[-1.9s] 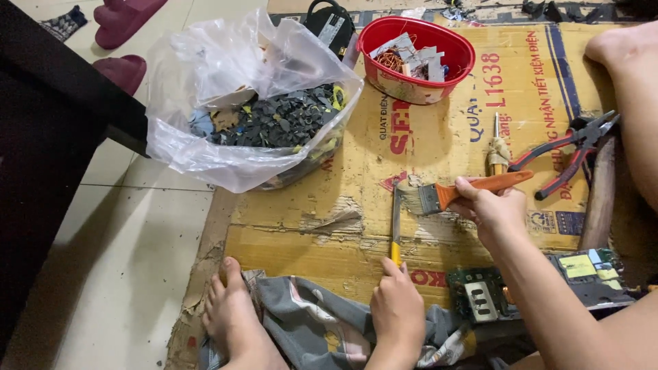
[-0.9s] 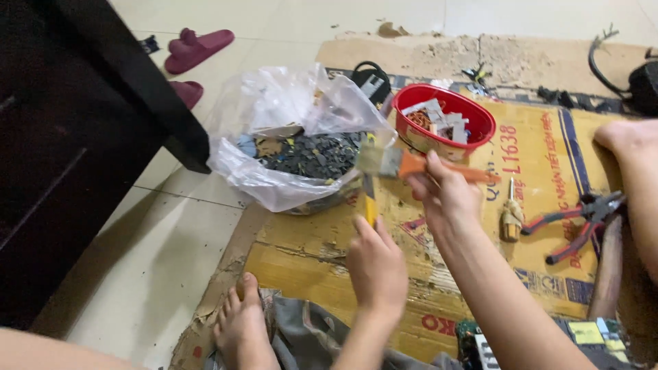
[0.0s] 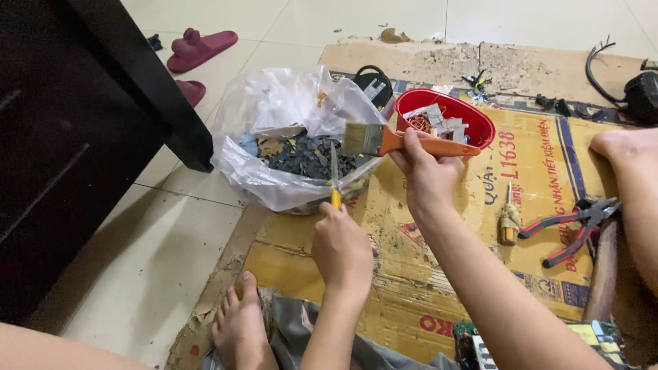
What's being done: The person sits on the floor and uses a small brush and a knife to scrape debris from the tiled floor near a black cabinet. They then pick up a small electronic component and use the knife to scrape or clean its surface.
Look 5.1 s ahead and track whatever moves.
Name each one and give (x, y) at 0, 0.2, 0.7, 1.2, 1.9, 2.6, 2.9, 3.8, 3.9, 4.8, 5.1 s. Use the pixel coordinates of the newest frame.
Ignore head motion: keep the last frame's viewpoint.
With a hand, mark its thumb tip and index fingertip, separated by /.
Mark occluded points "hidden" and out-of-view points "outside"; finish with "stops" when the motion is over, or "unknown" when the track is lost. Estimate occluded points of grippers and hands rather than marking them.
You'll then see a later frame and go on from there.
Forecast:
orange-handled paintbrush: (407, 143) (431, 156) (421, 229) (436, 211) (484, 212) (491, 215) (477, 234) (476, 240) (477, 240) (470, 237) (461, 192)
yellow-handled knife: (335, 187) (339, 183) (358, 229) (369, 231) (391, 255) (395, 266) (400, 271) (401, 269) (401, 269) (417, 266) (408, 222)
left hand: (339, 207)/(334, 211) (344, 209)/(344, 217) (360, 258)/(354, 265) (367, 262)/(362, 269) (389, 283)/(384, 289) (396, 297)/(392, 297) (405, 303)/(399, 306) (402, 296)/(409, 311) (401, 297)/(411, 313) (420, 291)/(424, 306) (412, 250)/(423, 267)
right hand: (408, 126)/(411, 132) (429, 145)/(437, 150) (412, 223)/(414, 219) (428, 204)/(431, 203) (474, 208)/(476, 203) (487, 211)/(487, 209) (473, 228)/(473, 229) (474, 231)/(474, 235) (475, 232)/(473, 235) (472, 228)/(472, 232) (468, 183)/(466, 187)

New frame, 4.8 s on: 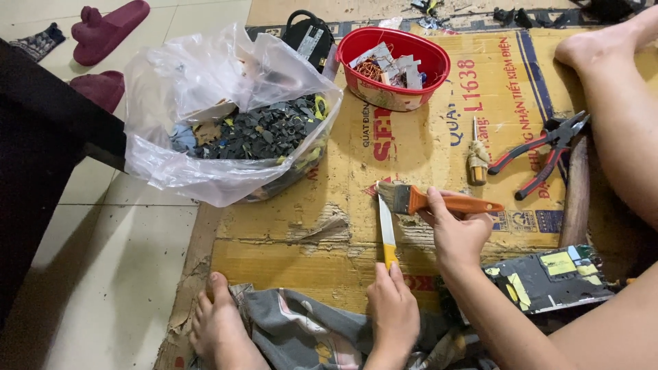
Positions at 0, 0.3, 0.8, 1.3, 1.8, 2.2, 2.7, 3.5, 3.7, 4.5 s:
orange-handled paintbrush: (435, 201) (415, 158) (324, 111) (315, 123) (407, 97) (452, 182) (443, 190) (401, 135) (346, 109) (330, 114)
yellow-handled knife: (388, 239) (365, 200) (272, 169) (268, 179) (295, 190) (363, 234) (382, 242) (335, 184) (259, 170) (265, 166)
left hand: (394, 266)/(400, 279) (374, 230)/(388, 245) (286, 195)/(294, 203) (277, 200)/(275, 204) (309, 219)/(308, 229) (368, 264)/(366, 268) (390, 276)/(388, 279) (346, 214)/(347, 220) (274, 201)/(269, 198) (274, 200)/(270, 193)
right hand: (435, 192)/(436, 195) (420, 147)/(419, 151) (312, 94)/(322, 98) (303, 108)/(315, 109) (399, 89)/(409, 90) (457, 169)/(459, 174) (444, 180)/(448, 185) (413, 119)/(414, 125) (339, 88)/(351, 94) (331, 97)/(342, 105)

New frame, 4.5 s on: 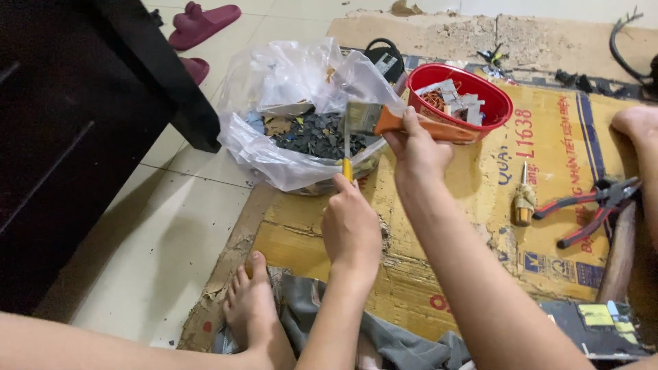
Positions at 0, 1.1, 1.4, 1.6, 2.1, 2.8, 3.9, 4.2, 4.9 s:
orange-handled paintbrush: (406, 124) (575, 231) (561, 219) (562, 203) (438, 112) (558, 186) (453, 126) (428, 113) (544, 162)
yellow-handled knife: (347, 155) (491, 246) (488, 254) (485, 229) (337, 154) (446, 217) (401, 169) (352, 159) (426, 185)
left hand: (349, 185)/(341, 180) (479, 276)/(472, 272) (485, 274)/(479, 276) (481, 255)/(481, 264) (344, 182)/(336, 184) (444, 240)/(440, 247) (412, 191)/(413, 202) (364, 187)/(364, 190) (421, 213)/(421, 218)
right hand: (413, 109)/(418, 119) (578, 223)/(590, 231) (555, 208)/(561, 215) (562, 192)/(564, 199) (426, 97)/(435, 99) (553, 178)/(557, 178) (444, 110)/(452, 116) (426, 92)/(434, 96) (536, 153)/(537, 153)

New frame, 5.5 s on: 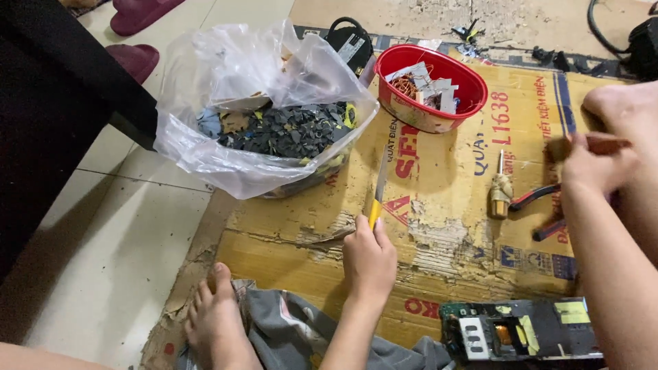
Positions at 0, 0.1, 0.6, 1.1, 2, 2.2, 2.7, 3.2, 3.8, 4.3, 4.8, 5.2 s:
orange-handled paintbrush: (586, 146) (534, 133) (408, 199) (371, 199) (236, 174) (156, 321) (177, 231) (154, 267) (102, 278) (128, 160) (153, 201) (161, 150)
yellow-handled knife: (378, 196) (369, 199) (342, 198) (285, 238) (125, 179) (79, 227) (120, 197) (116, 229) (135, 325) (122, 323) (119, 320) (124, 312)
left hand: (377, 222)/(380, 232) (368, 225)/(374, 233) (332, 216)/(332, 227) (285, 265)/(284, 264) (146, 211)/(151, 212) (112, 251)/(113, 254) (161, 230)/(159, 224) (161, 266)/(138, 259) (175, 315)/(174, 322) (170, 319)/(169, 313) (168, 317)/(168, 312) (166, 310)/(173, 304)
right hand: (578, 136)/(593, 144) (532, 132)/(535, 132) (399, 208)/(397, 198) (357, 196)/(356, 193) (237, 156)/(248, 163) (181, 289)/(185, 289) (191, 264)/(193, 260) (152, 250)/(153, 244) (108, 279)/(101, 277) (142, 163)/(111, 162) (160, 202)/(150, 197) (167, 154)/(161, 149)

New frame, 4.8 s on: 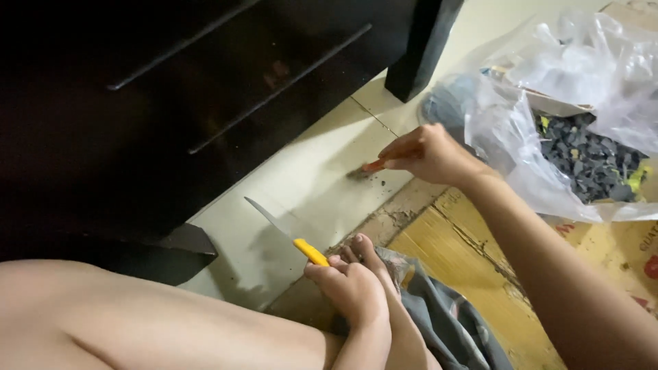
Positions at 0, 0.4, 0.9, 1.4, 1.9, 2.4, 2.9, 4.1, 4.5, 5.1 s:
orange-handled paintbrush: (385, 161) (420, 122) (444, 164) (419, 180) (408, 195) (391, 202) (382, 185) (434, 161) (424, 161) (398, 198)
yellow-handled knife: (292, 237) (301, 235) (307, 235) (306, 235) (310, 236) (313, 236) (334, 228) (333, 206) (347, 209) (357, 206)
left hand: (332, 267)/(325, 259) (336, 261)/(335, 256) (343, 258)/(340, 255) (343, 259)/(340, 257) (349, 260)/(346, 257) (347, 262)/(345, 258) (352, 260)/(360, 257) (319, 226)/(328, 234) (338, 230)/(337, 237) (349, 226)/(353, 231)
right hand: (391, 167)/(383, 156) (424, 129)/(420, 121) (435, 162)/(448, 162) (416, 176)/(417, 181) (403, 191)/(406, 212) (385, 205)/(391, 206) (380, 187)/(381, 179) (448, 152)/(448, 155) (411, 152)/(426, 155) (399, 192)/(407, 202)

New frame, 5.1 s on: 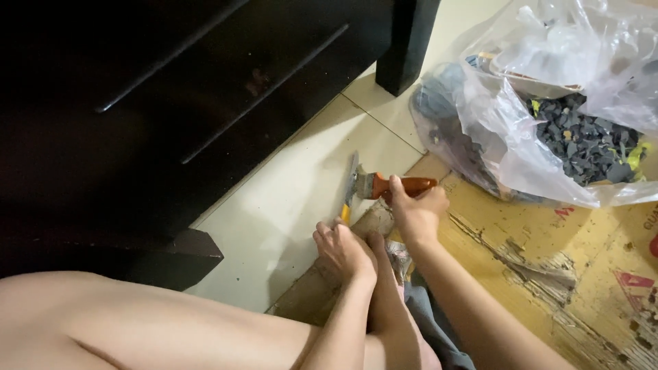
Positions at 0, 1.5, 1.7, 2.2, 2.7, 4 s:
orange-handled paintbrush: (389, 186) (649, 159) (626, 161) (620, 167) (433, 201) (270, 233)
yellow-handled knife: (347, 199) (542, 113) (540, 105) (473, 129) (318, 182) (308, 170)
left hand: (341, 220)/(346, 224) (512, 149)/(506, 142) (512, 144)/(506, 130) (457, 179)/(452, 159) (284, 208)/(285, 198) (307, 210)/(294, 195)
right hand: (388, 180)/(398, 189) (657, 153)/outside (642, 158)/(647, 160) (628, 163)/(633, 157) (437, 174)/(446, 180) (318, 218)/(317, 212)

